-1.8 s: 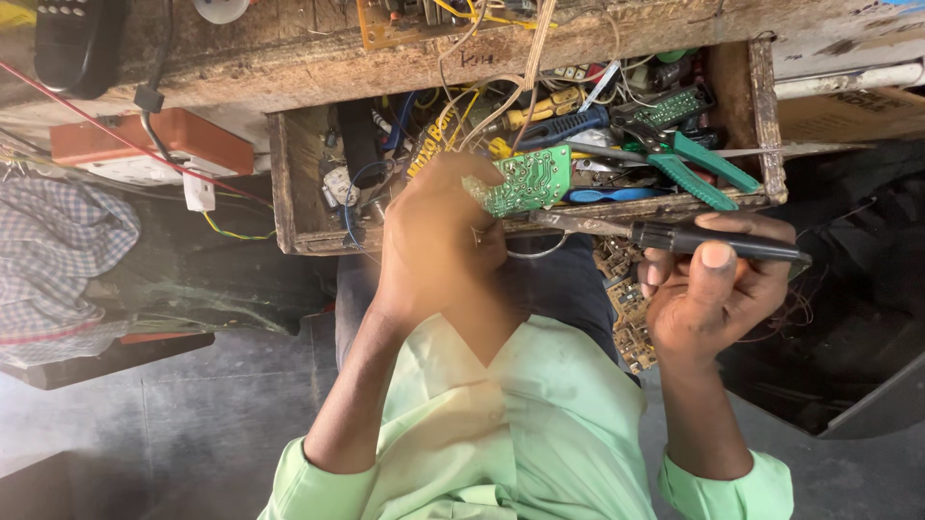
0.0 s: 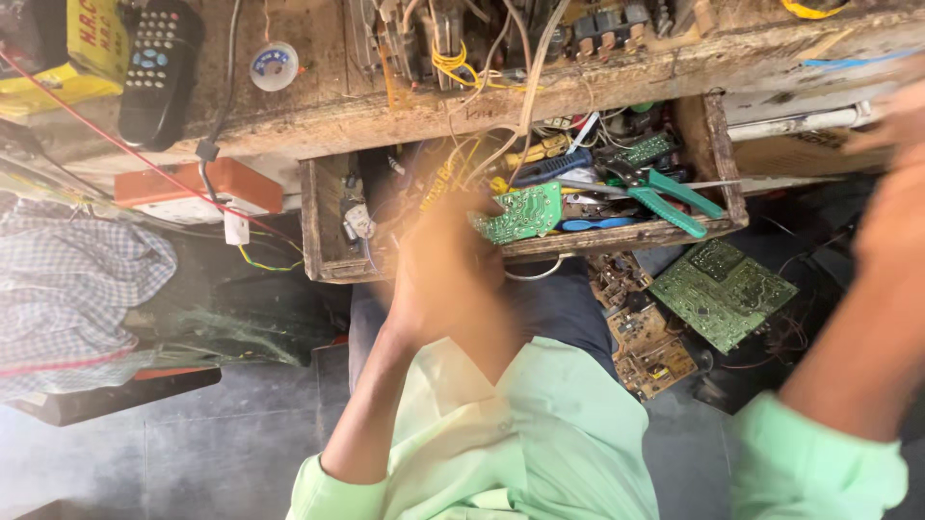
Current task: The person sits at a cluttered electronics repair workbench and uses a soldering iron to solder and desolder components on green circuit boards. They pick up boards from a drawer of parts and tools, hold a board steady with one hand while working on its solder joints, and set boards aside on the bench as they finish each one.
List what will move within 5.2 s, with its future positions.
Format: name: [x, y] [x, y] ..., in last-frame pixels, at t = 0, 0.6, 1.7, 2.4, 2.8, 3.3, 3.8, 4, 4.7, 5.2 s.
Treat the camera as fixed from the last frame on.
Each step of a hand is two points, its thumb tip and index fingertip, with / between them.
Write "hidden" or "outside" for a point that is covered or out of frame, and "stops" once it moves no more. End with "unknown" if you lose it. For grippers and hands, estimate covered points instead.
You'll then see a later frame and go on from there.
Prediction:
small green circuit board: [520, 212] [544, 230] [581, 209] [550, 221] stops
thin beige wire: [488, 159] [491, 166] [511, 156] [513, 155] [515, 151] [521, 134] stops
left hand: [491, 256]/[492, 218] [459, 242]/[463, 198] [476, 248]/[498, 199] [524, 252]/[523, 236] [534, 255]/[527, 238] [528, 217]/[523, 201] [524, 199]/[523, 181] [532, 203]/[527, 184] [543, 215]/[538, 191] [528, 200]/[519, 190]

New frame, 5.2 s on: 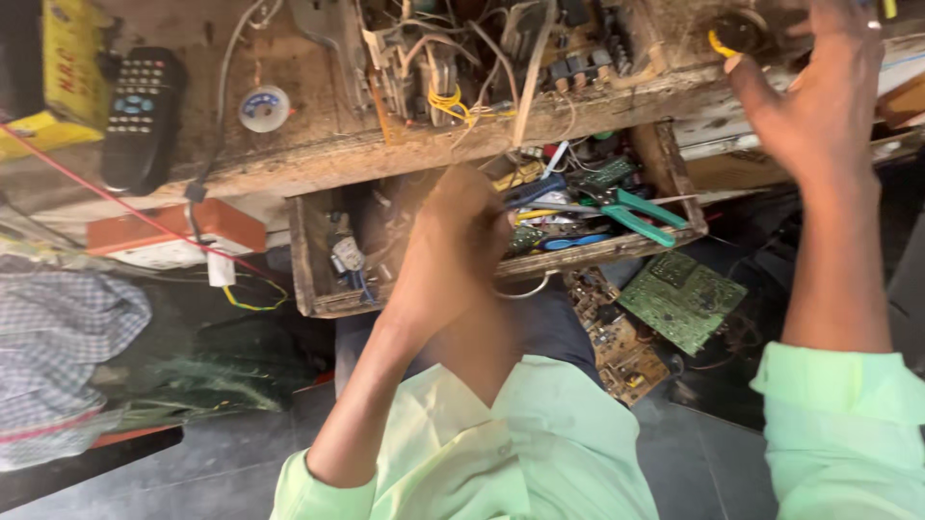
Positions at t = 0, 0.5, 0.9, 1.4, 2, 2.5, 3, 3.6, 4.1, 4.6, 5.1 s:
small green circuit board: [526, 238] [526, 238] [526, 238] [526, 238] [526, 238] [526, 238] [526, 238] [513, 222] [555, 215] [545, 214] [536, 216]
small round yellow flux tin: [739, 36] [672, 135] [568, 234] [560, 234] [550, 241] [549, 240] [763, 36] hidden hidden hidden hidden
thin beige wire: [491, 159] [489, 159] [490, 161] [484, 160] [485, 162] [486, 161] [479, 159] [478, 174] [485, 161] stops
left hand: [503, 222]/[495, 214] [510, 240]/[498, 222] [493, 268]/[501, 235] [502, 256]/[496, 239] [507, 250]/[498, 247] [508, 250]/[500, 242] [479, 234]/[482, 216] [486, 226]/[484, 207] [489, 254]/[488, 233] [498, 261]/[492, 220] [506, 248]/[501, 217]
right hand: [751, 71]/[771, 45] [667, 175]/[707, 112] [554, 260]/[584, 205] [545, 261]/[574, 210] [536, 267]/[563, 220] [537, 268]/[562, 222] [741, 70]/[791, 32] [526, 226]/[529, 209] [565, 212]/[573, 202] [554, 212]/[561, 202] [541, 212]/[545, 200]

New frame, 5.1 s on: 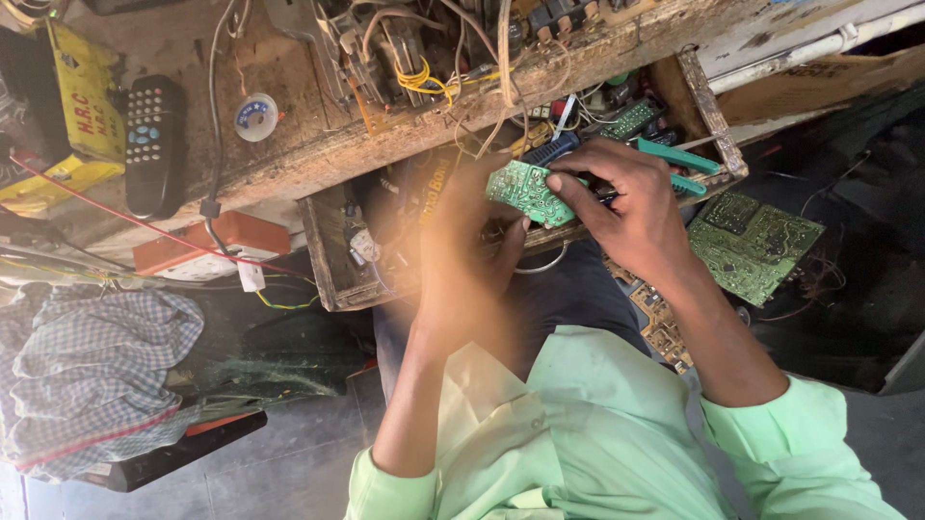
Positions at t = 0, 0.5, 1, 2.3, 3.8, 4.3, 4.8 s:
black-handled soldering iron: hidden hidden hidden hidden [699, 247] [758, 220] [697, 224]
small green circuit board: [529, 194] [534, 195] [549, 200] [555, 198] [535, 202] [528, 206] [525, 207]
left hand: [518, 224]/[509, 192] [518, 219]/[510, 207] [528, 232]/[526, 180] [533, 233]/[522, 226] [529, 238]/[511, 237] stops
right hand: [554, 180]/[557, 166] [557, 178]/[555, 164] [575, 192]/[571, 168] unknown

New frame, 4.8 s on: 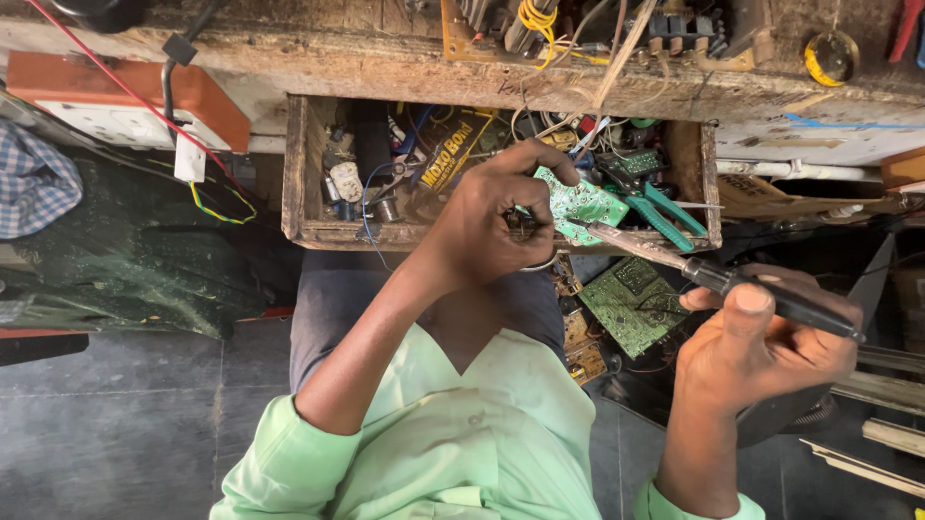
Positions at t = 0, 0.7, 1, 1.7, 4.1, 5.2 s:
black-handled soldering iron: [715, 279] [701, 287] [703, 288] [697, 298] hidden hidden
small green circuit board: [581, 207] [579, 207] [578, 207] [577, 205] [583, 205] [558, 185]
thin beige wire: [556, 124] [554, 126] [553, 127] [556, 128] [554, 126] [531, 123]
left hand: [544, 238]/[532, 232] [544, 238]/[532, 234] [543, 238]/[531, 234] [542, 239]/[532, 229] [543, 226]/[552, 210] [491, 203]/[471, 198]
right hand: [750, 297]/[773, 294] [721, 301]/[753, 299] [727, 304]/[758, 299] [704, 303]/[748, 297] [833, 158]/[903, 106] [608, 235]/[654, 174]

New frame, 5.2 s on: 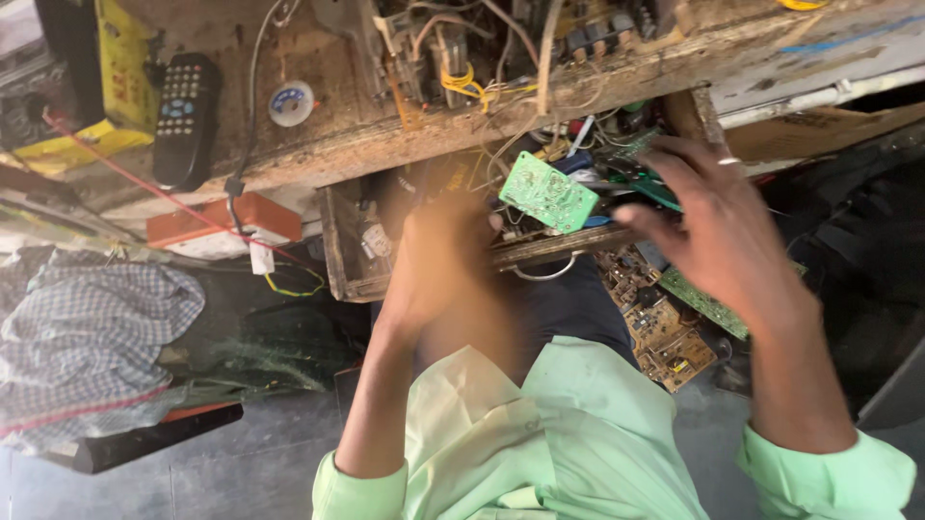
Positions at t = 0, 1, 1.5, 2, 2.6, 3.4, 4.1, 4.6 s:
small green circuit board: [548, 192] [521, 228] [523, 208] [516, 217] [572, 292] [590, 286] stops
teal-handled wire cutter: [647, 185] [705, 189] [610, 344] [545, 342] [564, 390] [576, 356] stops
thin beige wire: [506, 147] [488, 159] [481, 163] [480, 165] [496, 209] [508, 225] stops
left hand: [491, 225]/[473, 225] [488, 232]/[487, 207] [488, 225]/[485, 223] [480, 231]/[481, 211] [548, 289]/[547, 278] [565, 287]/[555, 267] [566, 290]/[562, 272] [558, 294]/[553, 283]
right hand: [614, 224]/[643, 153] [724, 199]/[726, 174] [612, 370]/[596, 349] [530, 371]/[516, 326] [562, 421]/[526, 393] [555, 367]/[538, 354] [568, 356]/[560, 350] [566, 360]/[560, 334]

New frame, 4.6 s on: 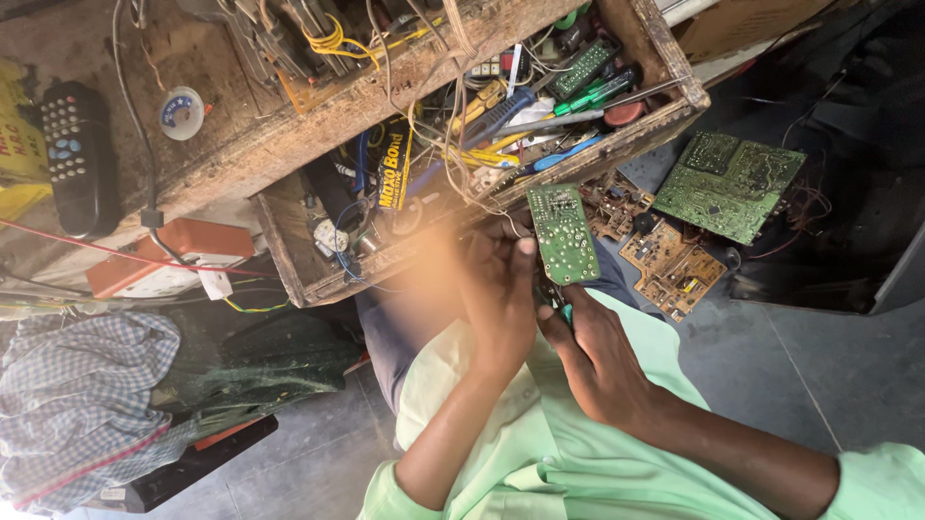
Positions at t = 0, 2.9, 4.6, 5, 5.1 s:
thin beige wire: [460, 181] [446, 146] hidden hidden hidden
left hand: [527, 244]/[520, 234] [480, 238]/[481, 223] [444, 206]/[467, 246] [445, 200]/[474, 225] [439, 190]/[464, 203]
right hand: [544, 312]/[537, 286] [642, 24]/outside unknown

